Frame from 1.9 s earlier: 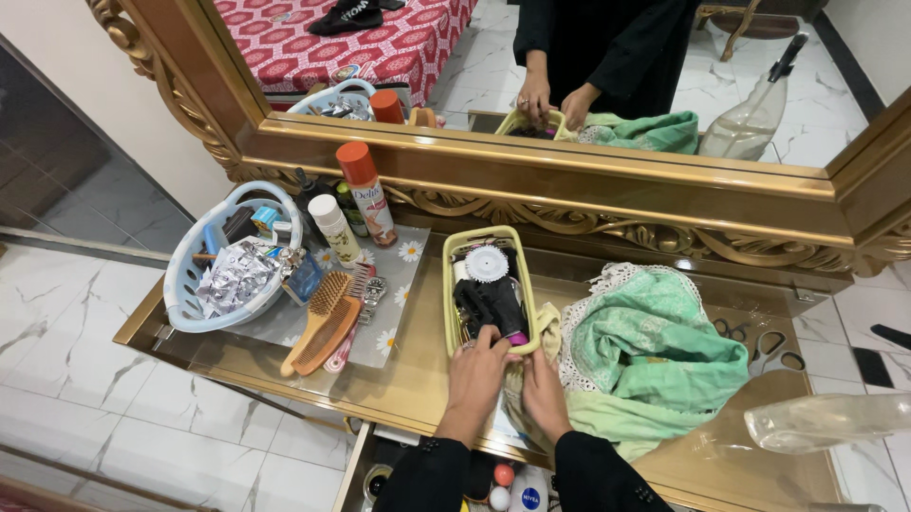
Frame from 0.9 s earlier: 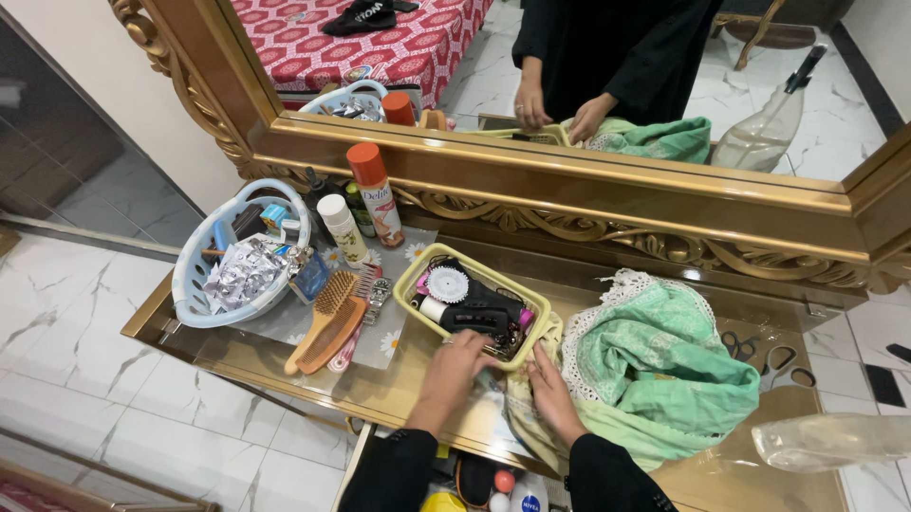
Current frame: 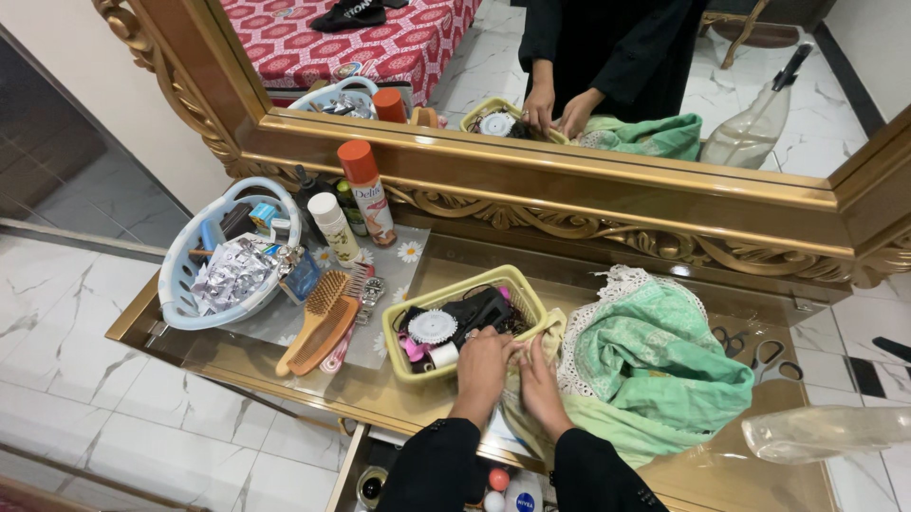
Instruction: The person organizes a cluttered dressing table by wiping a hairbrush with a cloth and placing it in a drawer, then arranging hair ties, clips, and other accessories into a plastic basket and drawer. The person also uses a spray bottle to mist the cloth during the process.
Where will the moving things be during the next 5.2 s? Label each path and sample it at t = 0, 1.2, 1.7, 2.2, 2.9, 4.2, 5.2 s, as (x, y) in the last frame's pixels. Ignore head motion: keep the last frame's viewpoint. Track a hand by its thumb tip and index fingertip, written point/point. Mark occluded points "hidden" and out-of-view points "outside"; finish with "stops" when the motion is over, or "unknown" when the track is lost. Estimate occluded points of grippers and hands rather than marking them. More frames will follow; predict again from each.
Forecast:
yellow-green plastic basket of hair accessories: (463, 323) (460, 310) (461, 305) (459, 334) (448, 352) outside outside
green and yellow cloth with lace trim: (638, 367) (631, 366) (648, 366) (679, 364) (657, 380) stops
left hand: (517, 343)/(511, 339) (489, 359)/(491, 342) (485, 363)/(489, 339) (460, 394)/(458, 384) (403, 403)/(372, 383) outside outside
right hand: (523, 358)/(537, 333) (507, 381)/(499, 349) (524, 395)/(510, 368) (549, 334)/(559, 309) (504, 364)/(530, 333) outside outside

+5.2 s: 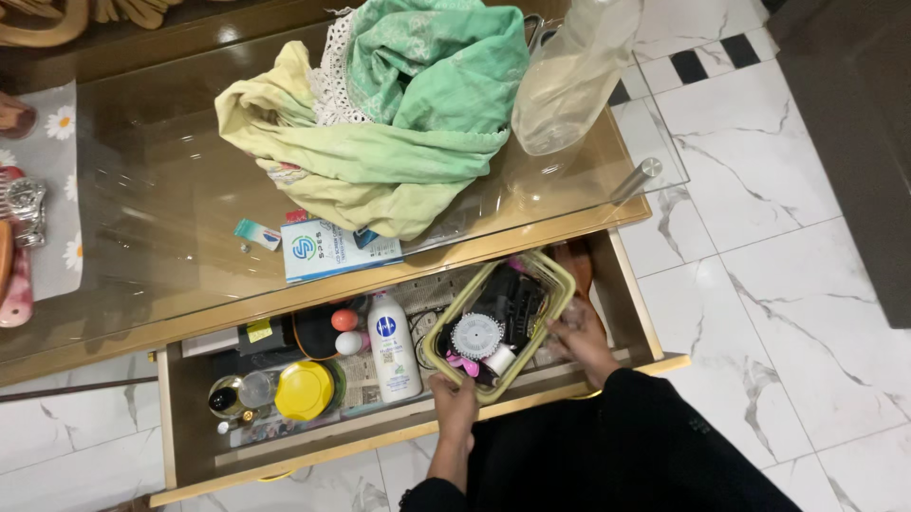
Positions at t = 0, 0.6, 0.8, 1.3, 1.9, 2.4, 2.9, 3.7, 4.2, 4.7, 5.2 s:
yellow-green plastic basket of hair accessories: (500, 324) (517, 307) stops
thin dark-framed eyeglasses: hidden (444, 310) (444, 310) (444, 310) (446, 310) (444, 307) (437, 290) hidden hidden hidden hidden
left hand: (469, 378)/(455, 373) (509, 358)/(503, 370) (508, 349)/(481, 360) (492, 356)/(482, 328) (428, 330)/(425, 328) (425, 320)/(427, 321) (417, 291)/(415, 287) (419, 291)/(427, 292) (425, 325)/(426, 327) (422, 341)/(424, 341) (420, 349)/(430, 344)
right hand: (552, 322)/(572, 303) (551, 336)/(561, 300) (554, 327)/(561, 291) (557, 319)/(560, 289) (457, 318)/(462, 308) (454, 307)/(454, 310) (454, 280)/(451, 279) (445, 284)/(438, 285) (452, 316)/(452, 312) (444, 331)/(441, 334) (431, 341)/(428, 341)

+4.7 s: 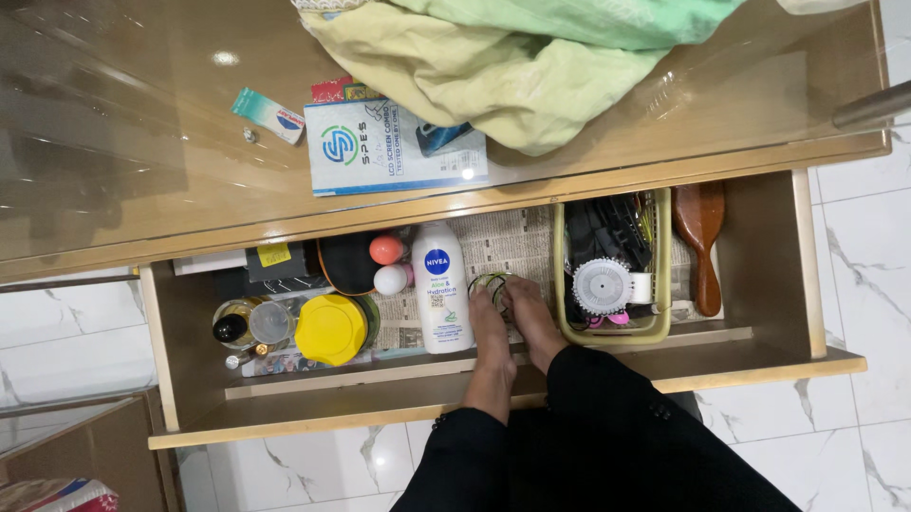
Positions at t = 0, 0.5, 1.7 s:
bunch of green bangles: (494, 293) (494, 286) (497, 229)
left hand: (481, 294)/(480, 290) (480, 304)/(489, 296) (465, 240)/(473, 241)
right hand: (511, 283)/(504, 285) (493, 295)/(487, 293) (510, 250)/(522, 212)

